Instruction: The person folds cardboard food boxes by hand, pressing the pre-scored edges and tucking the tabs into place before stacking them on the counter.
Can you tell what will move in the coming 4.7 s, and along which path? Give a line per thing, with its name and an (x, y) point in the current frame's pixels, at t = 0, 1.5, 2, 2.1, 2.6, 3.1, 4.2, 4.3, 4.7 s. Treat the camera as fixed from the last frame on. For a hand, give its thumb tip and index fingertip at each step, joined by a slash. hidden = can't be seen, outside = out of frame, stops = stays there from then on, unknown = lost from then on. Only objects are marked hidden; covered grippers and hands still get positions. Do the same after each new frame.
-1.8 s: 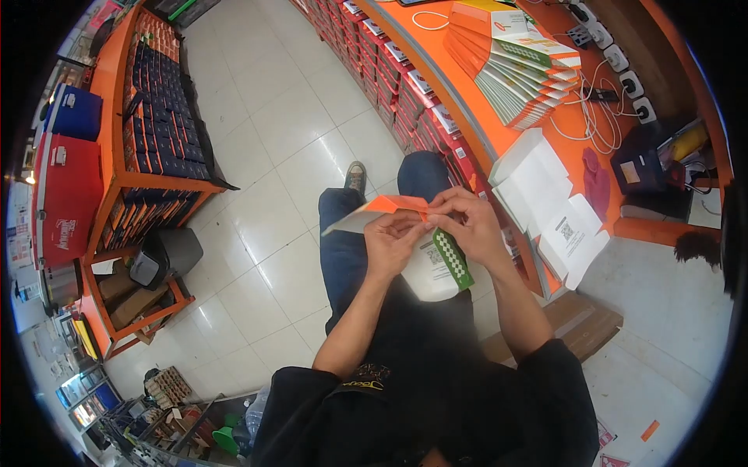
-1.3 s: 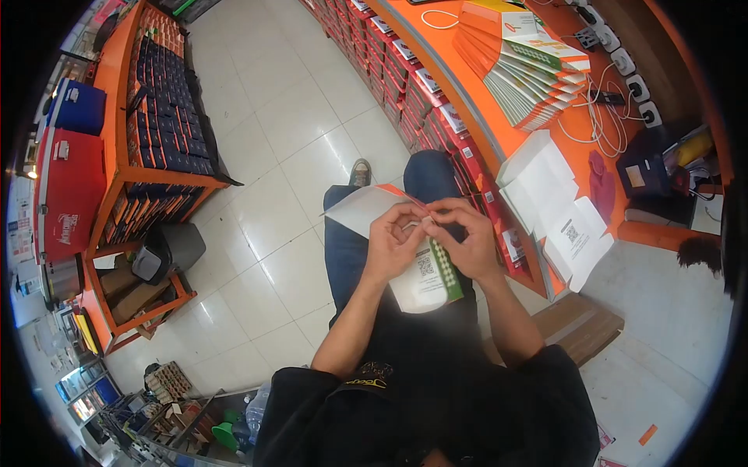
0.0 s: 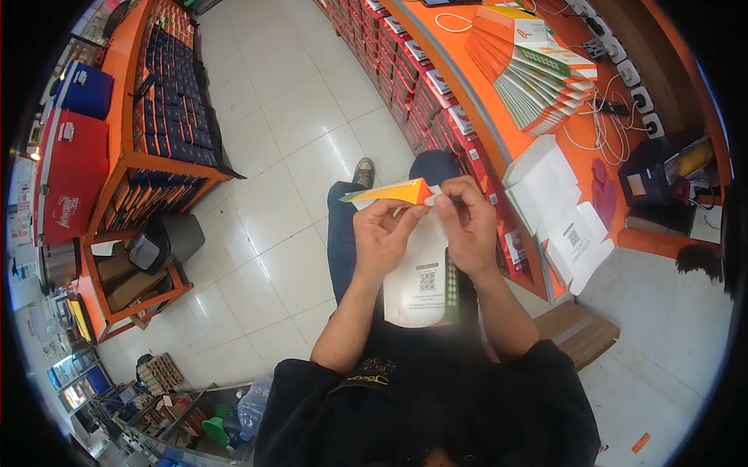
orange, green and white cardboard food box: (414, 239) (422, 243) (421, 230) (415, 231) (421, 221) (435, 246) (400, 233) stops
left hand: (419, 210)/(416, 196) (430, 217)/(430, 202) (432, 217)/(431, 201) (436, 218)/(435, 200) (408, 205)/(416, 192) (454, 279)/(446, 276) (447, 262)/(447, 258) stops
right hand: (439, 199)/(439, 197) (442, 211)/(445, 208) (448, 219)/(451, 209) (450, 217)/(451, 207) (460, 224)/(473, 230) (473, 261)/(473, 255) (455, 260)/(454, 259) (460, 259)/(457, 258) (454, 256)/(460, 258)

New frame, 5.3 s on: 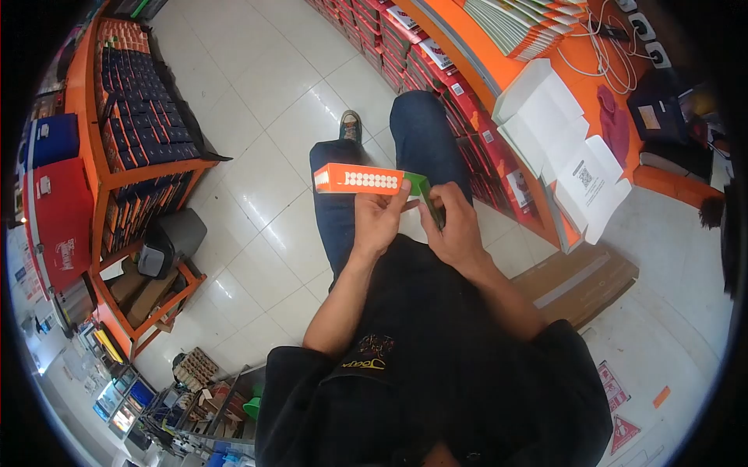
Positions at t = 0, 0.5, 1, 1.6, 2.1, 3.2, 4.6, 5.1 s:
orange, green and white cardboard food box: (376, 184) (383, 210) (378, 209) (379, 205) (381, 207) (420, 198) (414, 218) (417, 187)
left hand: (408, 184)/(409, 181) (417, 194)/(415, 185) (419, 196)/(419, 180) (424, 192)/(420, 187) (427, 198)/(422, 190) (445, 225)/(444, 206) (365, 158)/(378, 172) (377, 181)/(386, 188)
right hand: (426, 207)/(432, 198) (436, 181)/(435, 178) (434, 183)/(434, 182) (440, 181)/(439, 181) (438, 187)/(438, 186) (448, 188)/(457, 183) (407, 197)/(412, 194) (429, 176)/(423, 186)

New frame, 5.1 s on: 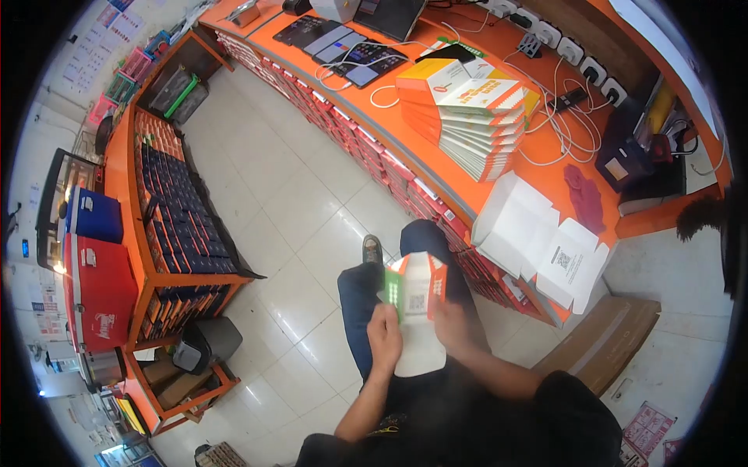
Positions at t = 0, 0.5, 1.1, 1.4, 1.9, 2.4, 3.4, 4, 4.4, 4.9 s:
orange, green and white cardboard food box: (416, 309) (404, 299) (381, 24) (453, 67) (469, 105) (460, 86) stops
orange, green and white cardboard food box: (541, 243) (541, 243) (541, 243) (541, 243) (541, 243) (545, 251) (442, 262) (398, 246) (349, 326) (353, 301)
left hand: (389, 306)/(398, 310) (380, 322)/(398, 301) (399, 42)/(403, 49) (456, 86)/(449, 74) (473, 150)/(475, 115) (538, 268)/(541, 240) (416, 309)/(410, 308) (325, 305)/(337, 290) (282, 402)/(280, 371) (368, 309)/(364, 307)
right hand: (427, 298)/(425, 306) (437, 304)/(450, 307) (571, 238)/(588, 227) (600, 267)/(606, 265) (585, 279)/(611, 269) (583, 289)/(610, 275) (474, 318)/(479, 312) (422, 355)/(451, 328) (395, 400)/(377, 405) (380, 302)/(378, 289)

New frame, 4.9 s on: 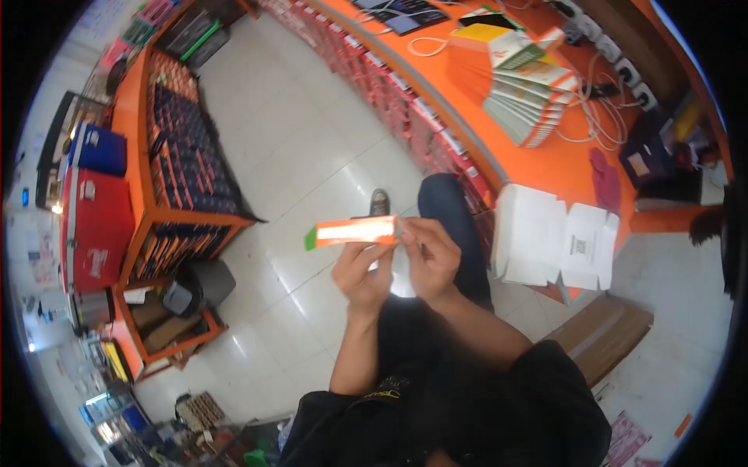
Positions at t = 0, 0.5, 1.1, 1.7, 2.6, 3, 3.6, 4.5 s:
orange, green and white cardboard food box: (368, 239) (363, 229) (377, 247) (374, 246) (373, 243) (385, 248) (395, 264) (379, 259)
left hand: (389, 243)/(386, 239) (398, 248)/(391, 242) (405, 249)/(398, 232) (405, 252)/(402, 239) (408, 252)/(413, 242) (426, 269)/(417, 239) (438, 307)/(427, 312) (429, 314)/(431, 312)
right hand: (404, 236)/(404, 221) (419, 245)/(416, 237) (409, 243)/(410, 237) (419, 256)/(423, 248) (420, 255)/(420, 248) (428, 236)/(441, 241) (460, 274)/(463, 275) (437, 304)/(443, 303)

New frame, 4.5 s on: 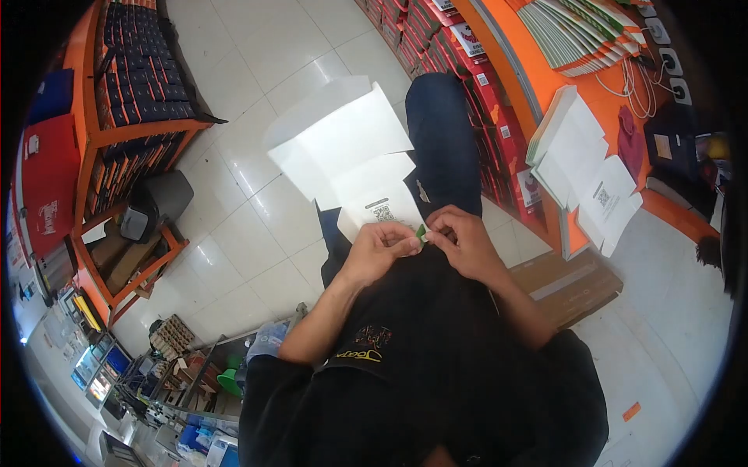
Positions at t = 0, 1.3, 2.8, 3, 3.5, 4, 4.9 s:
orange, green and white cardboard food box: (360, 169) (364, 166) (395, 194) (398, 191) (419, 189) (416, 192) (350, 120)
left hand: (417, 244)/(419, 241) (411, 193)/(398, 184) (416, 181)/(412, 169) (413, 186)/(408, 164) (362, 141)/(363, 152) (381, 155)/(363, 147) (411, 155)/(405, 148)
right hand: (429, 234)/(435, 233) (407, 241)/(418, 243) (429, 176)/(426, 170) (422, 187)/(430, 184) (427, 195)/(434, 190) (423, 197)/(422, 189) (435, 158)/(442, 146)

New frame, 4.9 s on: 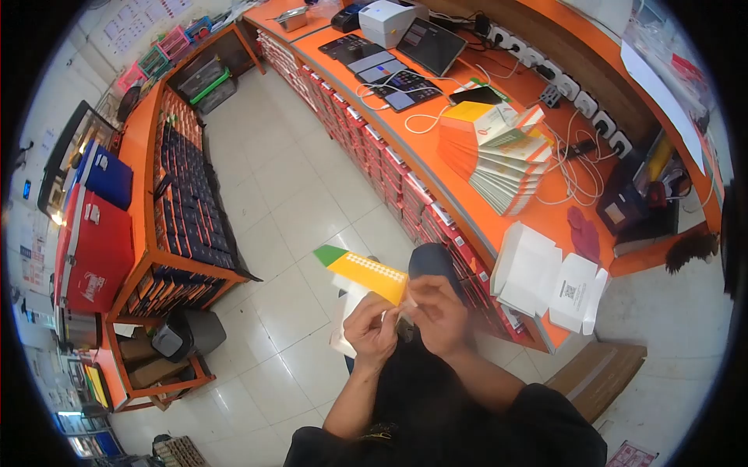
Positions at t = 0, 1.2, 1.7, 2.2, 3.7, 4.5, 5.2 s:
orange, green and white cardboard food box: (365, 290) (400, 324) (387, 326) (381, 329) (388, 336) (368, 354) (377, 337)
left hand: (398, 306)/(394, 302) (399, 303)/(400, 300) (399, 306)/(398, 299) (396, 309)/(396, 302) (431, 361)/(425, 356) (419, 344)/(422, 340) (423, 331)/(426, 330)
right hand: (408, 305)/(410, 298) (410, 295)/(413, 291) (406, 299)/(410, 294) (408, 310)/(406, 308) (429, 339)/(429, 336) (422, 334)/(423, 331) (424, 320)/(426, 320)

